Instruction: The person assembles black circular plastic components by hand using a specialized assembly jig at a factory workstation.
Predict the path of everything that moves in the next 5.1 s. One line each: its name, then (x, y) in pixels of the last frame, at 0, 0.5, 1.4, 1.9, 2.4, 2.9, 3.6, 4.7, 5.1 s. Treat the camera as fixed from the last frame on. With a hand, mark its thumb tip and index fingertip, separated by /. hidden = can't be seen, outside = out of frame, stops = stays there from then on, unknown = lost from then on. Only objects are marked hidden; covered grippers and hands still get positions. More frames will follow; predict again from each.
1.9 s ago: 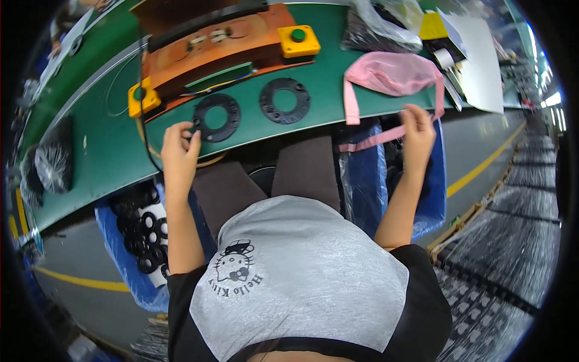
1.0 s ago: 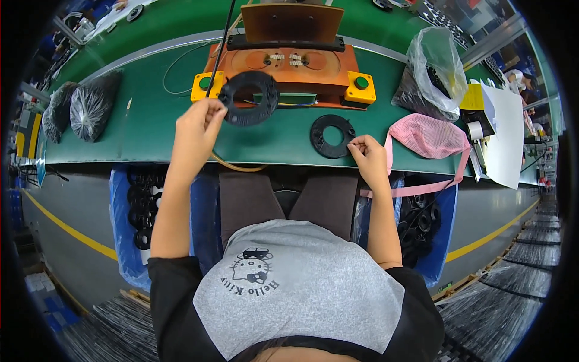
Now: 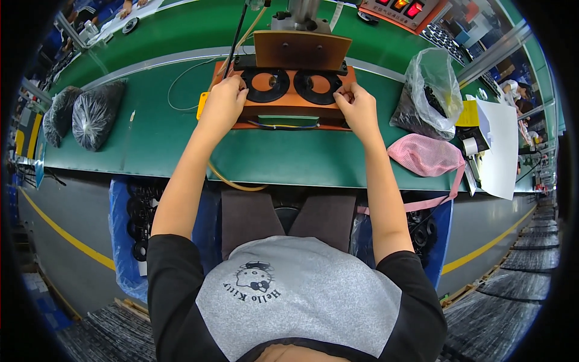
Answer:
bunch of black plastic rings: hidden hidden hidden (158, 196) (158, 196) (166, 189) (144, 186) (154, 195) (164, 200)
left hand: (245, 90)/(240, 88) (225, 120)/(212, 95) (228, 112)/(206, 87) (182, 157)/(169, 149) (184, 232)/(173, 237) (164, 193)/(184, 205) (133, 192)/(154, 195) (148, 189)/(159, 198) (153, 196)/(159, 202)
right hand: (338, 95)/(342, 95) (352, 125)/(366, 105) (342, 122)/(367, 96) (360, 140)/(375, 125) (374, 155)/(374, 148) (371, 156)/(373, 154) (375, 160)/(377, 156) stops

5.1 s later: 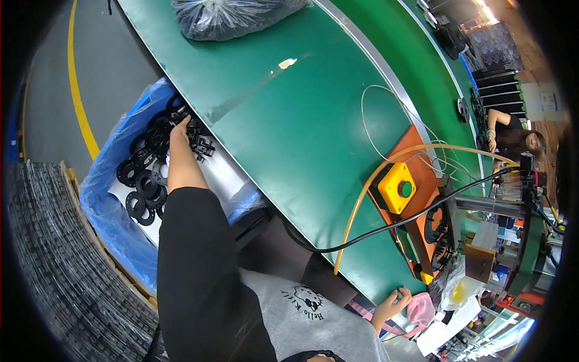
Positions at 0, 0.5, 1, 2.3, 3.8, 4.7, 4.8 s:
bunch of black plastic rings: (192, 129) (195, 133) (200, 136) (271, 85) (289, 64) stops
left hand: (186, 116)/(184, 125) (194, 129)/(189, 138) (193, 134)/(193, 139) (251, 67)/(265, 56) (192, 157)/(198, 159) (165, 139)/(175, 139) (165, 133)/(176, 134)

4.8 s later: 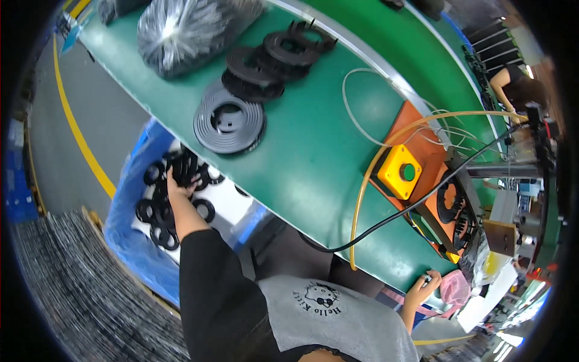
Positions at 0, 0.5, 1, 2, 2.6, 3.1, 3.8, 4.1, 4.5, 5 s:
bunch of black plastic rings: (184, 167) (185, 168) (138, 200) (323, 81) (334, 104) stops
black plastic ring: hidden hidden hidden hidden (270, 218) (292, 285) (384, 242) (395, 257) stops
black plastic ring: hidden hidden hidden hidden (304, 192) (380, 243) (407, 256) (409, 261) (417, 277) (417, 277)
left hand: (172, 167)/(183, 166) (172, 169)/(179, 166) (130, 220)/(140, 193) (310, 91)/(273, 69) (258, 226)/(276, 198) (211, 282)/(290, 279) (378, 266)/(368, 247) (402, 326)/(410, 285) (443, 360)/(459, 326) unknown
right hand: (423, 278)/(429, 274) (416, 280)/(422, 276) (415, 272)/(422, 269) (390, 275)/(399, 269) (292, 216)/(295, 207) (397, 245)/(397, 244) (416, 263)/(419, 255) (421, 262)/(423, 254) (476, 292)/(477, 283) unknown

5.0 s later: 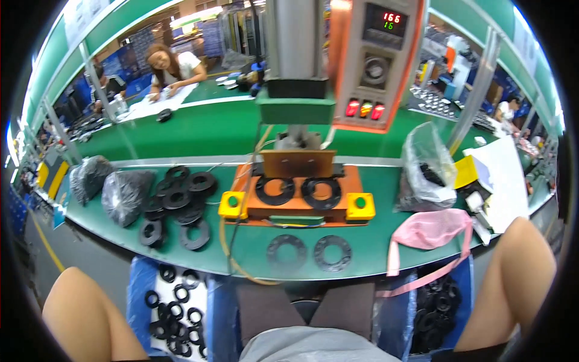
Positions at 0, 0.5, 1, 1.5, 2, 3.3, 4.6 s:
left hand: (93, 146)/(117, 98) (34, 193)/(43, 146) (58, 270)/(58, 230) (99, 331)/(91, 299) (238, 296)/(245, 288) (325, 263)/(325, 245) (320, 270)/(310, 260)
right hand: (506, 152)/(496, 139) (533, 172)/(525, 158) (434, 177)/(434, 175) (438, 174)/(438, 172) (429, 179)/(432, 179) (442, 166)/(441, 168) (328, 237)/(315, 248)

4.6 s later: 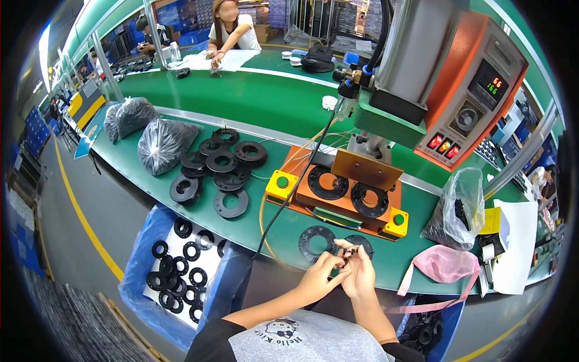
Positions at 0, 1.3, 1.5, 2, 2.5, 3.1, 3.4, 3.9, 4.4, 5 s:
black plastic ring: (370, 198) (370, 198) (370, 198) (370, 198) (370, 198) (370, 198) (370, 198) (370, 198) (370, 198) (375, 213)
small black plastic clip: (345, 255) (333, 269) (310, 262) (285, 258) (306, 260) hidden hidden hidden hidden hidden
small black plastic clip: (351, 251) (358, 250) (363, 263) (376, 240) (348, 232) (345, 238) (345, 239) hidden hidden hidden
left hand: (347, 273)/(341, 261) (328, 270)/(332, 264) (308, 264)/(307, 257) (281, 255)/(282, 252) (304, 265)/(305, 261) (328, 261)/(331, 258) (327, 261)/(330, 257) (330, 255)/(328, 243) (330, 254)/(329, 242) (324, 209)/(328, 191)
right hand: (365, 245)/(351, 252) (366, 248)/(352, 246) (374, 259)/(374, 257) (379, 237)/(377, 234) (348, 234)/(348, 233) (349, 239)/(347, 235) (350, 239)/(348, 236) (353, 245)/(346, 241) (355, 245)/(348, 240) (378, 227)/(380, 214)

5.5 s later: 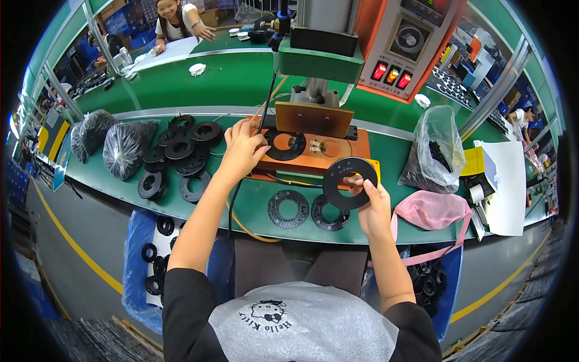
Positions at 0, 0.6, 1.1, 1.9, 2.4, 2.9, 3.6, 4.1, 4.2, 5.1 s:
black plastic ring: (283, 143) (291, 177) (452, 247) hidden hidden hidden hidden hidden hidden hidden
black plastic ring: (350, 183) (314, 189) (450, 250) hidden hidden hidden hidden hidden hidden hidden
black plastic ring: (288, 209) (288, 209) (288, 209) (288, 209) (288, 209) (278, 213) (288, 148) (284, 143) stops
black plastic ring: (330, 212) (330, 212) (330, 212) (330, 212) (330, 212) (328, 212) (331, 158) (331, 150) stops
left hand: (266, 148)/(262, 143) (268, 178)/(281, 171) (278, 220)/(275, 215) (281, 223)/(277, 217) (274, 217)/(272, 213) (263, 223)/(261, 219) (271, 152)/(268, 149) (267, 149)/(262, 148) (266, 148)/(261, 147) (268, 147)/(264, 139)
right hand: (368, 181)/(360, 181) (337, 186)/(327, 187) (459, 242)/(456, 244) (347, 224)/(355, 214) (340, 229)/(347, 224) (344, 229)/(347, 227) (353, 168)/(356, 166) (351, 160)/(356, 160) (351, 160)/(356, 160) (352, 159)/(358, 155)

